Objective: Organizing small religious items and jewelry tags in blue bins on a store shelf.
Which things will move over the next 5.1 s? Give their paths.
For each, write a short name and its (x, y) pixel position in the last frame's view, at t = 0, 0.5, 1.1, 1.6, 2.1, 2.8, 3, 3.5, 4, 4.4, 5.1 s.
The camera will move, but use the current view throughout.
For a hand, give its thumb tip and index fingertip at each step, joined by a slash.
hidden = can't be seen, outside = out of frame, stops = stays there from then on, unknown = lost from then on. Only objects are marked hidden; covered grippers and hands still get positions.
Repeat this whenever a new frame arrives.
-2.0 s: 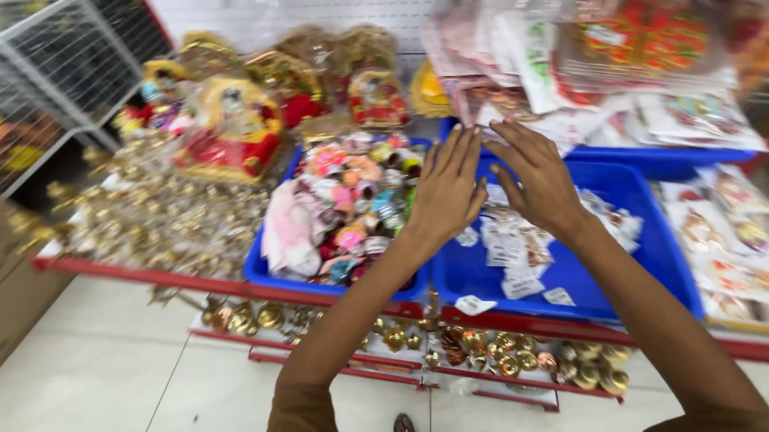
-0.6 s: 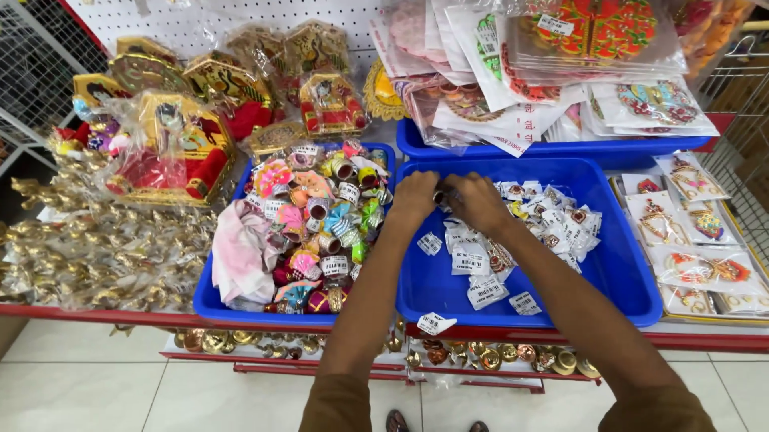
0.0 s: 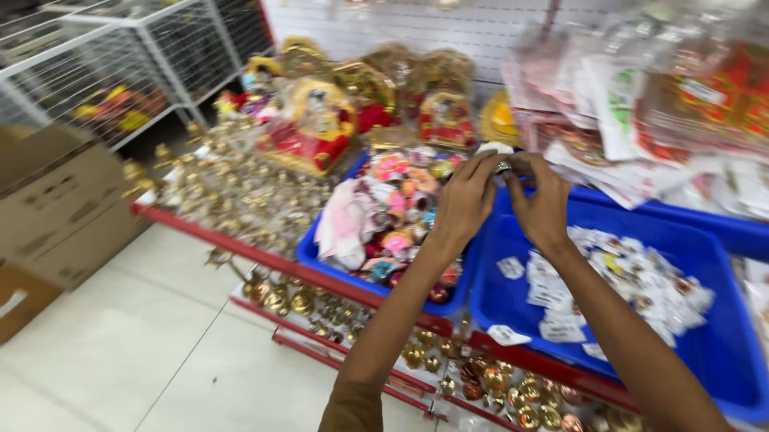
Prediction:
miniature turban with dark opening: (502, 168) (416, 159) hidden hidden hidden hidden hidden hidden hidden hidden hidden
miniature gold-trimmed turban: hidden hidden hidden (610, 266) (619, 254) (611, 238) (613, 238) (571, 189) (489, 172) hidden hidden
left hand: (493, 180)/(503, 153) (403, 177)/(401, 144) (569, 228)/(591, 202) (585, 271)/(599, 259) (602, 260)/(612, 239) (608, 243)/(609, 231) (610, 243)/(612, 230) (565, 195)/(567, 176) (476, 177)/(475, 169) (486, 180)/(486, 166) (566, 310)/(597, 254)
right hand: (507, 172)/(512, 157) (435, 164)/(428, 153) (606, 225)/(603, 214) (609, 275)/(613, 257) (618, 263)/(619, 247) (617, 250)/(628, 229) (620, 251)/(629, 229) (571, 194)/(580, 180) (491, 174)/(489, 165) (502, 183)/(497, 168) (649, 330)/(657, 273)

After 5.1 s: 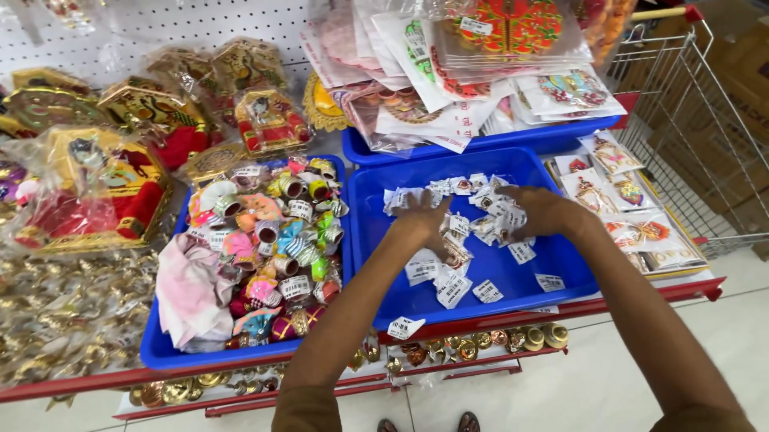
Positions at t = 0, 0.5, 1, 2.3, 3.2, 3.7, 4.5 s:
white card with gold ornament: hidden hidden hidden (451, 197) (253, 254) (253, 285) (252, 301)
left hand: (446, 261)/(449, 195) (446, 223)/(437, 194) (446, 266)/(460, 236) (444, 205)/(441, 191) (283, 269)/(278, 270) (266, 292)/(250, 284) (451, 257)/(451, 224)
right hand: (513, 241)/(499, 189) (483, 196)/(479, 176) (468, 207)/(460, 192) (466, 198)/(459, 186) (296, 254)/(298, 254) (290, 277)/(266, 275) (472, 237)/(459, 214)

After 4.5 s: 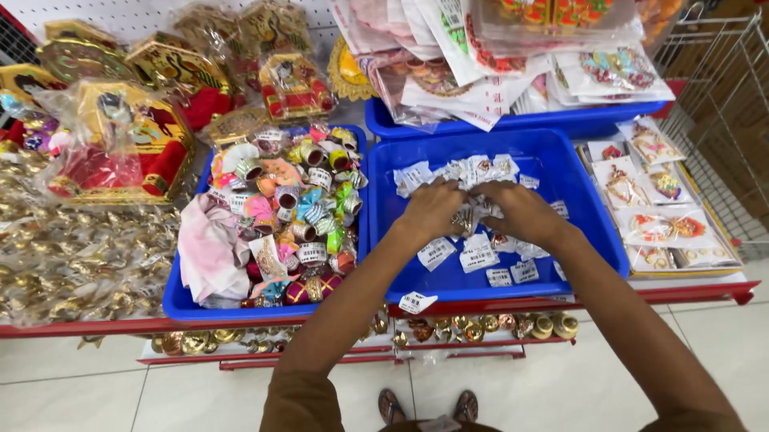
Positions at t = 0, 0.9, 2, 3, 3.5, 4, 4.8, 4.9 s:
ornament packet with barcode label: (466, 214) (460, 199) (249, 251) (234, 241) stops
white card with red-gold crown ornament: hidden hidden hidden hidden hidden (442, 188) (332, 154) (295, 166)
left hand: (463, 238)/(465, 205) (448, 207)/(456, 178) (223, 274)/(198, 252) (461, 221)/(460, 197) (411, 212)/(424, 198) (434, 208)/(438, 188) (326, 191)/(318, 173) (283, 206)/(269, 187)
right hand: (486, 220)/(475, 195) (471, 211)/(469, 189) (242, 270)/(223, 256) (481, 210)/(480, 190) (433, 215)/(436, 196) (446, 199)/(443, 186) (336, 180)/(329, 170) (295, 191)/(283, 180)

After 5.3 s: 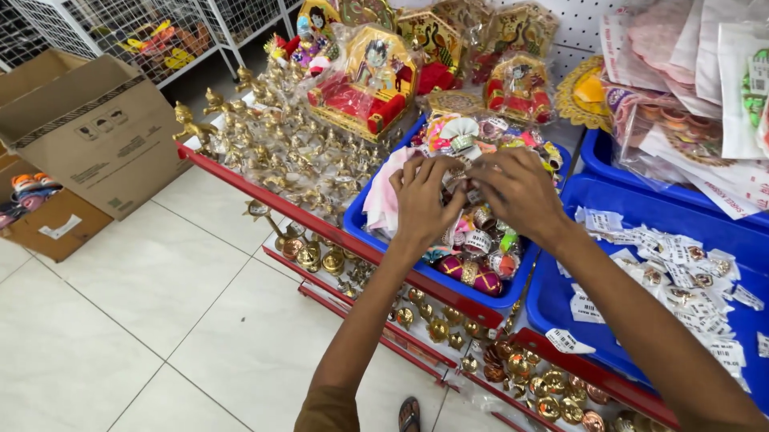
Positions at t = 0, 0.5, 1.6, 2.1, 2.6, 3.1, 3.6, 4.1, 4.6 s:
small white jewelry packet: hidden hidden (689, 329) (702, 255) (587, 163) (542, 155) hidden hidden hidden
left hand: (463, 187)/(457, 167) (574, 214)/(585, 178) (650, 335)/(676, 323) (698, 280)/(685, 269) (576, 159)/(576, 172) (530, 143)/(525, 128) (607, 210)/(609, 158) (660, 292)/(695, 272) (694, 289)/(707, 277)
right hand: (477, 186)/(471, 172) (582, 215)/(587, 190) (676, 355)/(683, 298) (703, 289)/(736, 256) (588, 186)/(599, 171) (552, 163)/(543, 141) (621, 203)/(622, 170) (723, 311)/(716, 275) (707, 299)/(725, 274)

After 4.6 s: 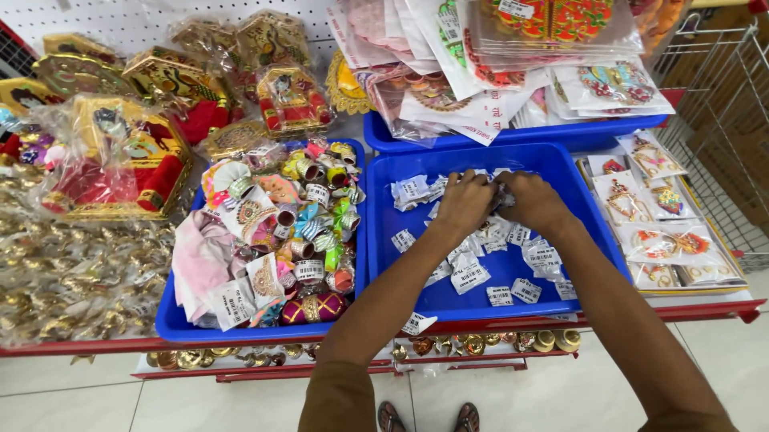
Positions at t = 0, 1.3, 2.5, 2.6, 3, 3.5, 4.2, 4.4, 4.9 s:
small clear jewelry packet: (496, 192) (243, 175) hidden hidden hidden hidden hidden hidden hidden
small tagged ornament packet: hidden hidden (412, 188) (411, 181) (416, 188) (422, 186) (282, 163) (284, 164) hidden
left hand: (488, 204)/(491, 190) (254, 190)/(251, 181) (400, 191)/(401, 183) (399, 183)/(400, 180) (408, 194)/(400, 169) (407, 194)/(411, 180) (264, 168)/(259, 135) (266, 175)/(255, 130) (382, 183)/(381, 156)
right hand: (497, 209)/(497, 183) (274, 185)/(251, 173) (417, 186)/(416, 170) (419, 181)/(427, 157) (423, 194)/(430, 168) (425, 191)/(419, 172) (295, 165)/(280, 151) (305, 165)/(285, 156) (397, 192)/(388, 177)

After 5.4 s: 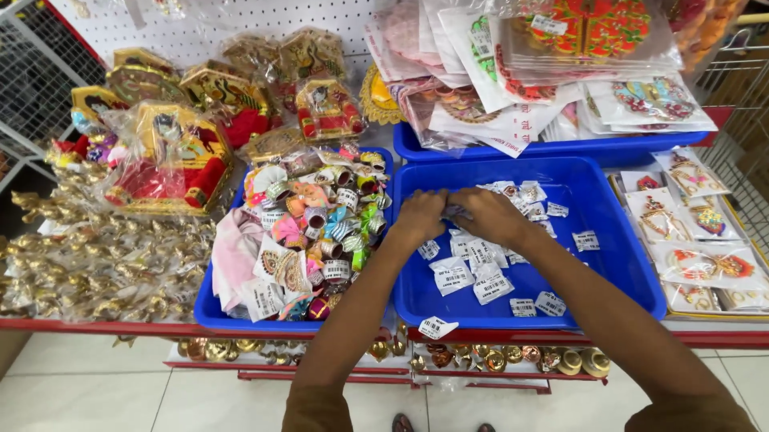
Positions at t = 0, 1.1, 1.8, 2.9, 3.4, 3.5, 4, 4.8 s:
white card with fan-shaped ornament: (449, 210) (372, 160) (299, 164) stops
tiny ornament packet with white tag: hidden hidden hidden (495, 217) (489, 209) (488, 208) (496, 194) (489, 201)
left hand: (440, 225)/(444, 198) (345, 181)/(350, 165) (348, 187)/(343, 163) (485, 233)/(486, 216) (481, 216)/(486, 201) (483, 214)/(485, 200) (485, 192)/(483, 186) (483, 203)/(485, 192)
right hand: (455, 222)/(449, 207) (367, 175)/(363, 165) (361, 196)/(348, 177) (509, 229)/(502, 215) (499, 221)/(496, 200) (496, 217)/(495, 201) (498, 200)/(503, 189) (495, 207)/(493, 191)

